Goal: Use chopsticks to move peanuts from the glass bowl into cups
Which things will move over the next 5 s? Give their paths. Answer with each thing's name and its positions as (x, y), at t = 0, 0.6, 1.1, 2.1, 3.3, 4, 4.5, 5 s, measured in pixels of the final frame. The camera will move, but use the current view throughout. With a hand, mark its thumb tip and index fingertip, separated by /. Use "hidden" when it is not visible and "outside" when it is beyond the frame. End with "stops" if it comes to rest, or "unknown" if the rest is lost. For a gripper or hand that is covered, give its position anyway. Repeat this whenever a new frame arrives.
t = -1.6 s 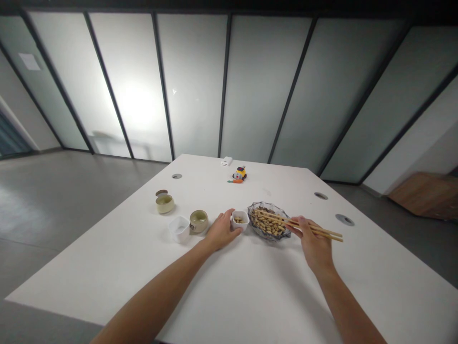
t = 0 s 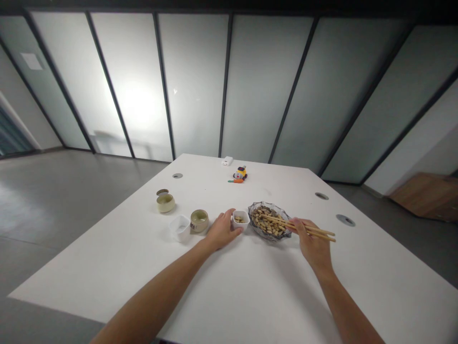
pair of wooden chopsticks: (298, 226) (297, 228) (296, 227) (305, 228) (309, 229) (305, 227) (302, 228) (305, 230)

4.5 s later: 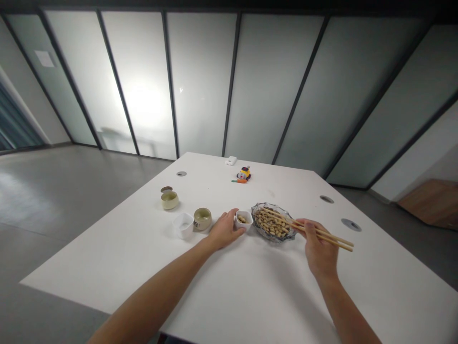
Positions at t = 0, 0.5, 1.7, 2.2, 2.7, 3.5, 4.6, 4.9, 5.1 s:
pair of wooden chopsticks: (308, 230) (312, 232) (308, 233) (313, 233) (317, 234) (317, 234) (316, 234) (308, 232) (292, 235)
right hand: (306, 221)/(297, 223) (301, 225)/(297, 228) (305, 224)/(296, 226) (307, 225)/(302, 231) (312, 222)/(305, 229) (310, 222)/(303, 229) (310, 222)/(304, 227) (307, 223)/(298, 226) (290, 228)/(282, 229)

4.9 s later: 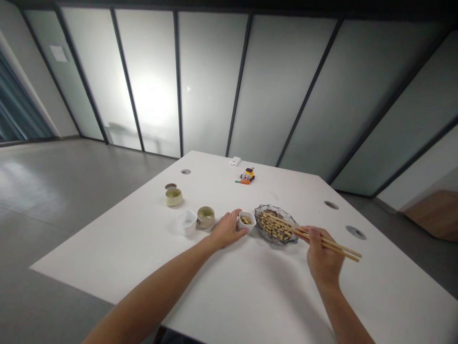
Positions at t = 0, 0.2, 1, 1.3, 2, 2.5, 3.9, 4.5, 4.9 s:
pair of wooden chopsticks: (313, 237) (296, 238) (320, 237) (315, 237) (317, 237) (294, 236) (305, 235) (307, 236) (295, 239)
right hand: (312, 228)/(302, 230) (295, 231)/(287, 232) (315, 228)/(310, 232) (306, 228)/(302, 232) (313, 225)/(303, 228) (295, 229)/(287, 230) (300, 228)/(295, 230) (305, 228)/(296, 228) (290, 232)/(283, 232)

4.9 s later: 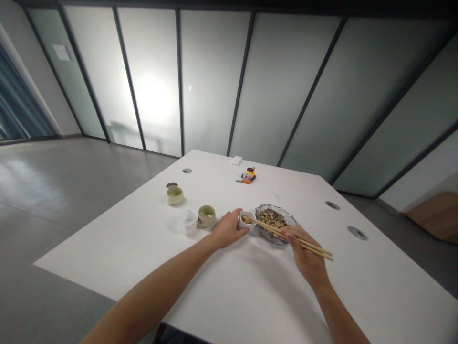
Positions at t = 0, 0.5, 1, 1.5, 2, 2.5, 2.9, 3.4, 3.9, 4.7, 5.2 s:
pair of wooden chopsticks: (293, 239) (315, 238) (311, 238) (310, 236) (315, 238) (309, 237) (311, 236) (294, 238) (311, 236) (319, 238) (319, 238)
right hand: (289, 232)/(282, 232) (311, 228)/(304, 231) (302, 229)/(296, 234) (310, 228)/(300, 230) (312, 228)/(302, 230) (303, 229)/(299, 232) (306, 228)/(301, 231) (292, 230)/(284, 232) (309, 228)/(302, 230) (314, 229)/(308, 234) (314, 228)/(308, 232)

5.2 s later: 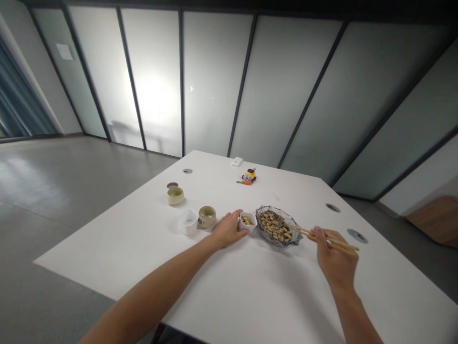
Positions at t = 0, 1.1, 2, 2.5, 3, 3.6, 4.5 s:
pair of wooden chopsticks: (322, 239) (308, 237) (303, 241) (303, 238) (301, 238) (302, 238) (317, 240)
right hand: (317, 229)/(311, 234) (310, 230)/(299, 231) (291, 233)/(287, 232) (298, 231)/(291, 231) (297, 231)/(290, 231) (296, 231)/(291, 231) (311, 229)/(302, 233)

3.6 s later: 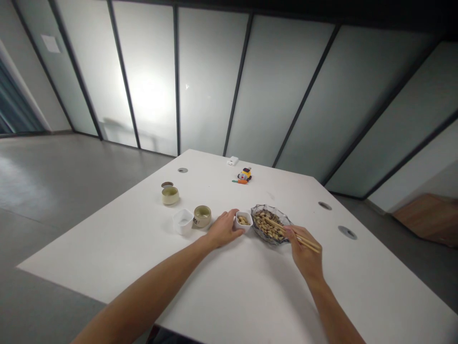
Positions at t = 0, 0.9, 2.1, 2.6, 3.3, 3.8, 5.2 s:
pair of wooden chopsticks: (294, 236) (308, 238) (310, 235) (314, 238) (305, 240) (308, 239) (297, 235)
right hand: (288, 230)/(283, 230) (302, 228)/(294, 232) (311, 226)/(301, 230) (314, 229)/(303, 232) (301, 229)/(295, 233) (303, 229)/(297, 233) (301, 227)/(291, 231)

